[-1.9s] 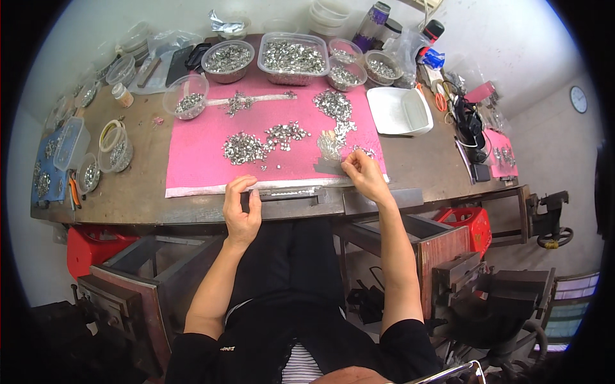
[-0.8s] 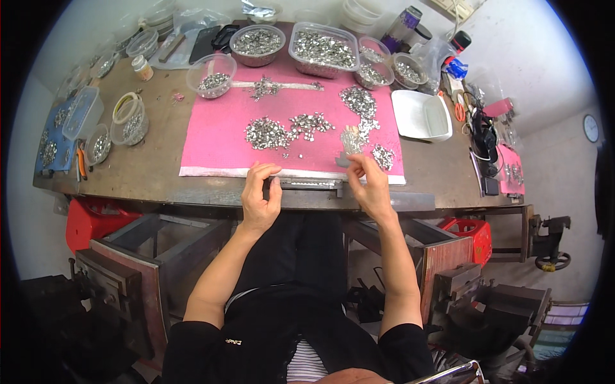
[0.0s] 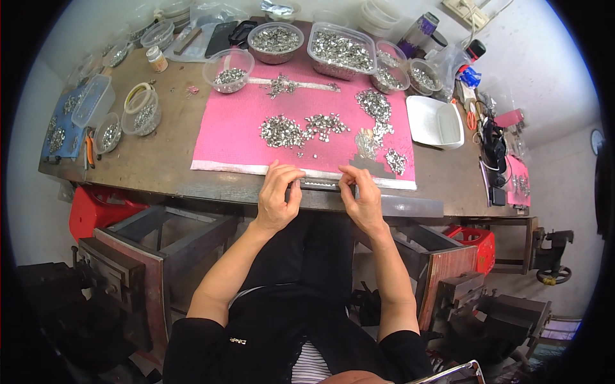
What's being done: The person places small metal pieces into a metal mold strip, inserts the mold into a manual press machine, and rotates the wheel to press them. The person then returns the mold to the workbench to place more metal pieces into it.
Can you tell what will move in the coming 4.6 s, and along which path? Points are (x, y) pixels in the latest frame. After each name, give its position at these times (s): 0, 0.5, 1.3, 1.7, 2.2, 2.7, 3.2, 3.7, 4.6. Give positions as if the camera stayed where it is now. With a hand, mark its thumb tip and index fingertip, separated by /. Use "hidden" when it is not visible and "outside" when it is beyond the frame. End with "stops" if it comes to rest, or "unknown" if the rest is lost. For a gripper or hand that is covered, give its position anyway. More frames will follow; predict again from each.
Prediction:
left hand: (296, 182)/(301, 172) (308, 186)/(312, 176) (319, 190)/(327, 183) (304, 189)/(310, 179) (296, 153)/(297, 148) (297, 153)/(296, 150) (287, 156)/(286, 153) stops
right hand: (344, 185)/(341, 167) (344, 186)/(347, 177) (427, 311)/(409, 303) outside outside outside outside/(439, 383) outside/(447, 375) (443, 199)/(422, 215)

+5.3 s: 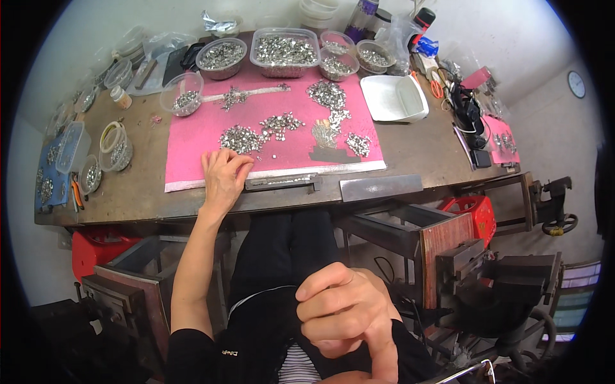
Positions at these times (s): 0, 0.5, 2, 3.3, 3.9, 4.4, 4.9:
left hand: (249, 165)/(247, 162) (251, 165)/(250, 161) (253, 165)/(251, 162) (272, 185)/(271, 179) (272, 189)/(266, 170) (256, 153)/(258, 147) (258, 149)/(257, 145)
right hand: (313, 330)/outside (353, 364)/outside (265, 159)/(264, 154) (286, 176)/(286, 171) (282, 181)/(282, 177) (274, 157)/(281, 154) (265, 151)/(275, 149)

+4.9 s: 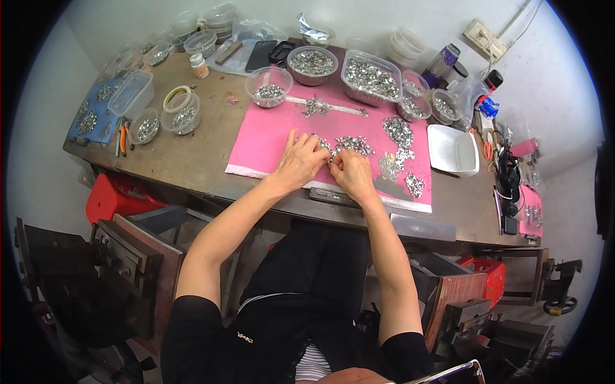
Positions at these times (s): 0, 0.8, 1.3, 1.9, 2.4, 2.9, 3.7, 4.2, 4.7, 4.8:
left hand: (323, 161)/(324, 157) (322, 165)/(323, 161) (322, 164)/(322, 159) (323, 165)/(319, 158) (323, 170)/(322, 164) (335, 191)/(333, 188) (336, 202)/(338, 195) (331, 193)/(332, 178) (306, 114)/(305, 110) (306, 112)/(304, 108)
right hand: (328, 165)/(337, 165) (332, 164)/(335, 161) (326, 169)/(331, 169) (350, 190)/(354, 189) (347, 197)/(351, 195) (346, 199)/(348, 196) (370, 187)/(363, 188) (345, 145)/(347, 138) (324, 113)/(326, 112) (326, 112)/(328, 111)

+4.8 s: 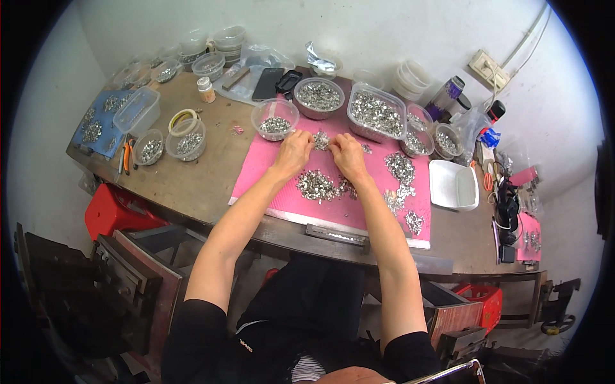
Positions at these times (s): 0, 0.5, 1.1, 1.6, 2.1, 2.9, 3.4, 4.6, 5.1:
left hand: (312, 145)/(310, 142) (339, 212)/(340, 209) (330, 210)/(331, 204) (332, 207)/(330, 204) (313, 207)/(312, 205) (331, 224)/(329, 221) (339, 232)/(338, 229) (338, 238)/(340, 227) (339, 237)/(336, 228)
right hand: (332, 147)/(333, 145) (361, 211)/(363, 209) (356, 213)/(362, 211) (357, 218)/(360, 215) (347, 233)/(350, 233) (336, 208)/(339, 207) (356, 211)/(356, 207) (350, 234)/(353, 233) (350, 235)/(353, 233)

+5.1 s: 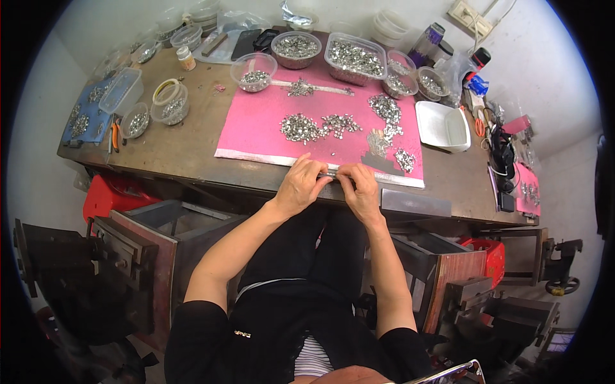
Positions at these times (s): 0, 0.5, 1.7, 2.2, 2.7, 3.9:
metal mold strip: (330, 175) (344, 178) (476, 307) (481, 306) (482, 311) hidden
left hand: (328, 179)/(324, 170) (327, 180)/(334, 170) (458, 276)/(471, 272) (470, 286)/(478, 285) (458, 307)/(475, 288) unknown
right hand: (339, 177)/(342, 174) (356, 183)/(362, 167) (442, 320)/(454, 323) (444, 295)/(448, 312) outside unknown

